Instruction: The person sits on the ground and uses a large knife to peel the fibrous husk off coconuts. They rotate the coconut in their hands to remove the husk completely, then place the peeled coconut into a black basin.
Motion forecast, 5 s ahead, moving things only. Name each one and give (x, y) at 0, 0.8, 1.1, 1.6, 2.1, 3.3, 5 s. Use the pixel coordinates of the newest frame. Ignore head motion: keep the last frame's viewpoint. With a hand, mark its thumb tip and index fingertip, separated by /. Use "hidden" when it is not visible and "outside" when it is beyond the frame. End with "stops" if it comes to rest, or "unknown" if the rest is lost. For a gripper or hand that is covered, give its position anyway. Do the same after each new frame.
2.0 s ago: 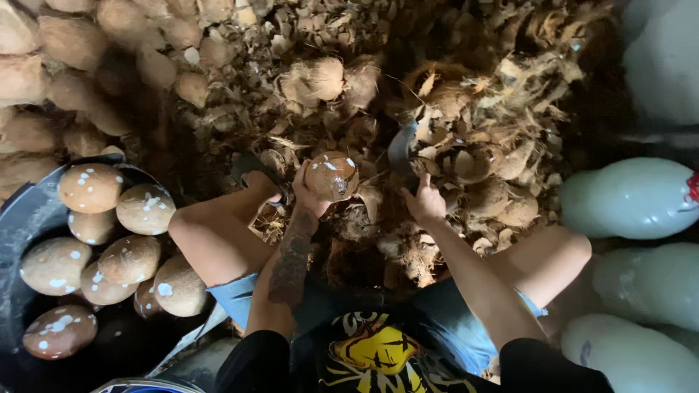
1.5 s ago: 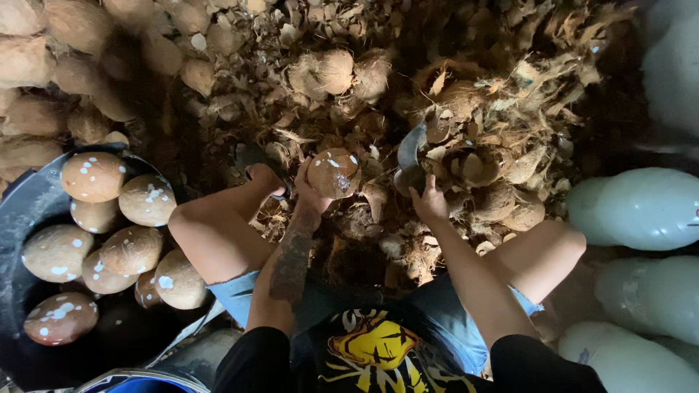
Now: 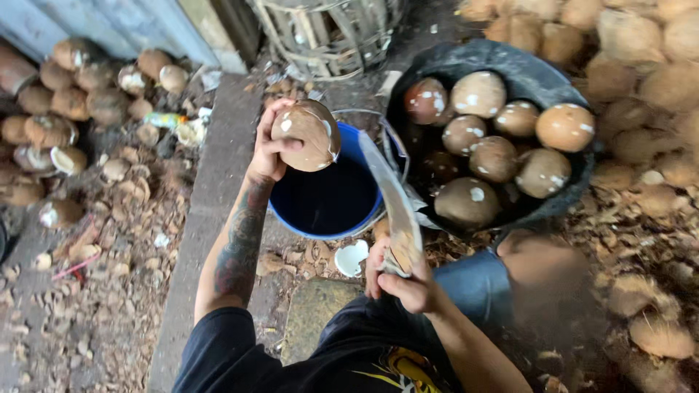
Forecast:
shelled brown coconut with white spots: (307, 135) (286, 133) (292, 132) (293, 121) (287, 98) (316, 107) (544, 349)
large curved knife: (393, 207) (374, 183) (345, 197) (349, 188) (351, 175) (432, 216) outside
left hand: (302, 147)/(292, 101) (288, 157)/(274, 98) (295, 165)/(294, 110) (298, 158)/(298, 100) (292, 148)/(296, 81) (316, 105)/(309, 63) (560, 334)/(551, 345)
right hand: (377, 284)/(378, 284) (349, 240)/(354, 246) (340, 238)/(349, 260) (350, 219)/(362, 241) (351, 211)/(362, 235) (405, 248)/(408, 241) outside

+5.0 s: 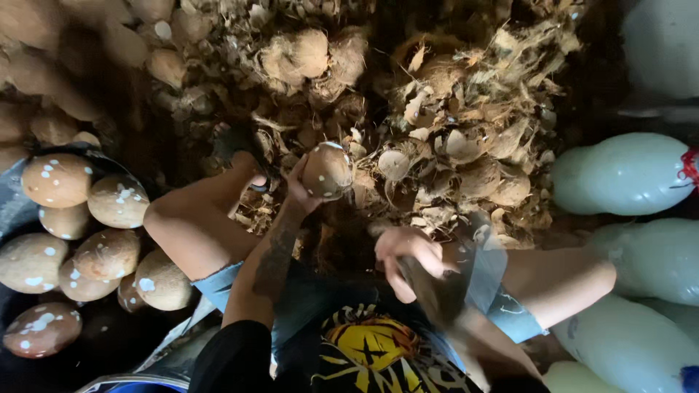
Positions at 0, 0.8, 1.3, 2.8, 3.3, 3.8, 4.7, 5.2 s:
shelled brown coconut with white spots: (328, 171) (323, 177) (331, 185) (323, 182) (309, 177) (313, 175) (316, 179) (317, 172)
large curved knife: (464, 278) (452, 286) (377, 206) (421, 211) (401, 209) (374, 218) (397, 186) (398, 175)
left hand: (308, 161)/(326, 161) (296, 163)/(327, 163) (322, 166)/(329, 161) (301, 156)/(321, 163) (286, 151)/(308, 149) (282, 158)/(308, 154) (287, 153)/(316, 151) (305, 155)/(319, 156)
right hand: (370, 256)/(370, 253) (402, 268)/(395, 272) (375, 244)/(380, 249) (388, 251)/(390, 239) (387, 242)/(387, 254) (376, 250)/(373, 252) (387, 237)/(393, 234) (390, 224)/(392, 212)

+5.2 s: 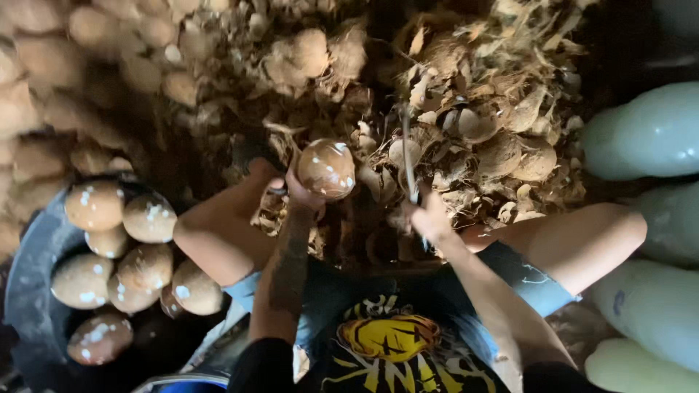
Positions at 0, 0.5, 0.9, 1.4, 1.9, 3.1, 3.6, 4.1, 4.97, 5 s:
shelled brown coconut with white spots: (327, 169) (327, 176) (309, 172) (155, 178) (41, 256) (56, 246) stops
large curved knife: (410, 164) (420, 111) (418, 120) hidden hidden (430, 122) (426, 138) (428, 153) (424, 150) (421, 152)
fibrous tan coconut: (310, 52) (310, 52) (310, 52) (310, 52) (310, 52) (310, 52) (316, 53) (311, 74) (367, 148) (365, 151)
left hand: (312, 153)/(327, 152) (309, 154)/(323, 157) (283, 144)/(298, 154) (66, 210)/(114, 170) outside/(11, 315) (231, 71)/(240, 70) (319, 46)/(306, 56) (317, 68)/(296, 65) (340, 138)/(343, 129) (339, 142)/(344, 134)
right hand: (405, 214)/(406, 202) (418, 148)/(435, 132) (424, 138)/(438, 128) (173, 207)/(145, 137) (78, 263)/outside (436, 141)/(441, 147) (430, 184)/(445, 173) (426, 200)/(430, 190) (380, 175)/(395, 164) (377, 177)/(392, 168)

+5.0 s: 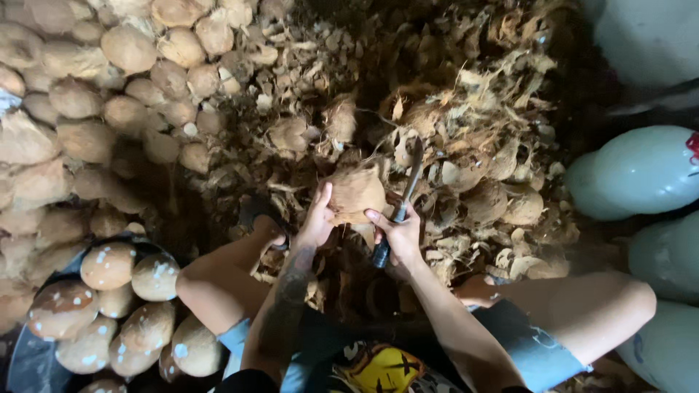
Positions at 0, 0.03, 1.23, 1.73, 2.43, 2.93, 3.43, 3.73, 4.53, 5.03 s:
large curved knife: (407, 191) (405, 193) (401, 192) (405, 178) (389, 163) (524, 70) (451, 201) (388, 238) (416, 224) (479, 299)
fibrous tan coconut: (356, 193) (354, 195) (355, 246) (343, 242) (340, 248) (339, 225) (338, 217) (334, 219) (333, 221) (331, 227)
tuft of pale husk fibers: hidden hidden hidden hidden (371, 228) (487, 115) (466, 91) stops
left hand: (331, 186)/(335, 178) (330, 189)/(336, 182) (355, 226)/(358, 226) (348, 231)/(361, 213) (325, 277)/(322, 270) (318, 211)/(327, 215) (312, 201)/(336, 202) (313, 203)/(333, 204) (311, 207)/(338, 202) (306, 211)/(328, 207)
right hand: (369, 216)/(383, 206) (367, 219)/(381, 209) (370, 245)/(378, 233) (367, 229)/(377, 224) (368, 227)/(372, 230) (467, 116)/(485, 111) (416, 227)/(414, 223) (384, 265)/(382, 255) (402, 252)/(410, 262) (386, 285)/(389, 283)

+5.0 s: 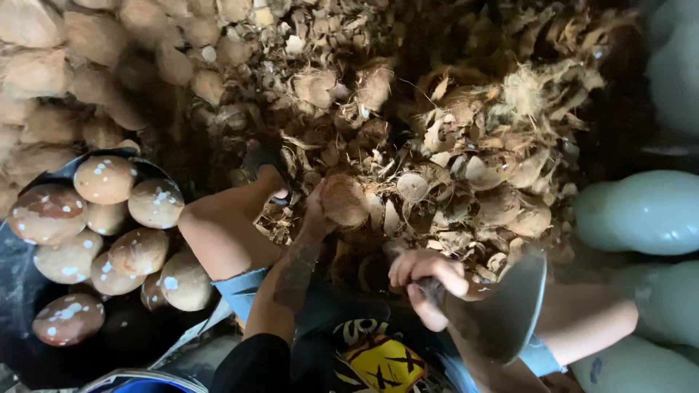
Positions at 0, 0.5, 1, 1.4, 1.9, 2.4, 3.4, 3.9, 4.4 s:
large curved knife: (497, 311) (470, 300) (462, 279) (390, 252) (376, 234) (400, 234) (384, 226) (391, 238) (454, 283)
left hand: (321, 178)/(345, 180) (319, 177)/(340, 176) (313, 173)/(339, 174) (331, 176)/(347, 180) (337, 169)/(353, 177) (324, 165)/(339, 182) (336, 179)/(351, 186) (332, 173)/(340, 182) (321, 168)/(339, 169)
right hand: (401, 276)/(406, 274) (387, 276)/(389, 274) (395, 286)/(396, 290) (380, 288)/(388, 288) (375, 285)/(379, 293) (397, 256)/(397, 266) (387, 267)/(385, 262) (382, 267)/(384, 265) (388, 265)/(397, 262)

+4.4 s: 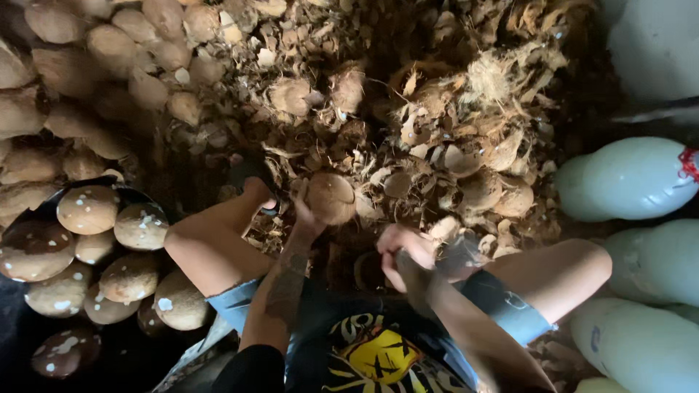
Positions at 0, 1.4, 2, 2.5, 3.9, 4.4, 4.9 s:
large curved knife: (442, 271) (383, 202) (407, 220) (377, 210) (420, 227) (397, 213) (382, 199)
left hand: (302, 176)/(320, 175) (311, 188)/(319, 184) (315, 192)/(331, 185) (311, 190)/(325, 185) (309, 186)/(322, 185) (299, 186)/(315, 180) (285, 198)/(302, 191)
right hand: (377, 261)/(385, 257) (385, 260)/(383, 259) (386, 263)/(391, 274) (386, 265)/(388, 271) (392, 255)/(389, 253) (391, 262)/(396, 266) (384, 257)/(392, 255)

